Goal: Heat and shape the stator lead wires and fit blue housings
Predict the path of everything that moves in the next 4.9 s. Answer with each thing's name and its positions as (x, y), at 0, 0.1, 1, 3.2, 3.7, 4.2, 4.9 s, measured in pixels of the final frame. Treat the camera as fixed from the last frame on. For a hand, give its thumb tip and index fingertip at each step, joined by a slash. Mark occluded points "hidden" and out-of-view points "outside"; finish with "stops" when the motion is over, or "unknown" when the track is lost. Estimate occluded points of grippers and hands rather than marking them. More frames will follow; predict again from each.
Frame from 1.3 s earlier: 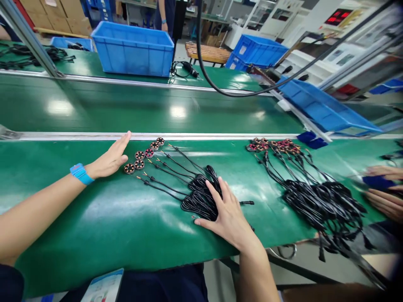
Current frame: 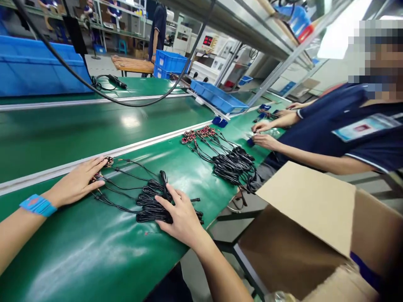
bunch of stators with black cables: (150, 200) (155, 200) (204, 177) stops
blue housing: hidden hidden hidden outside (175, 191) (96, 190) (81, 228)
blue housing: hidden hidden hidden outside (190, 239) (79, 214) (47, 207)
left hand: (104, 183)/(107, 161) (112, 181)/(114, 159) (174, 255)/(182, 219) unknown
right hand: (160, 221)/(157, 198) (166, 218)/(163, 197) (194, 205)/(199, 191) outside (196, 221)/(196, 203) (106, 192)/(112, 194) (96, 231)/(98, 239)

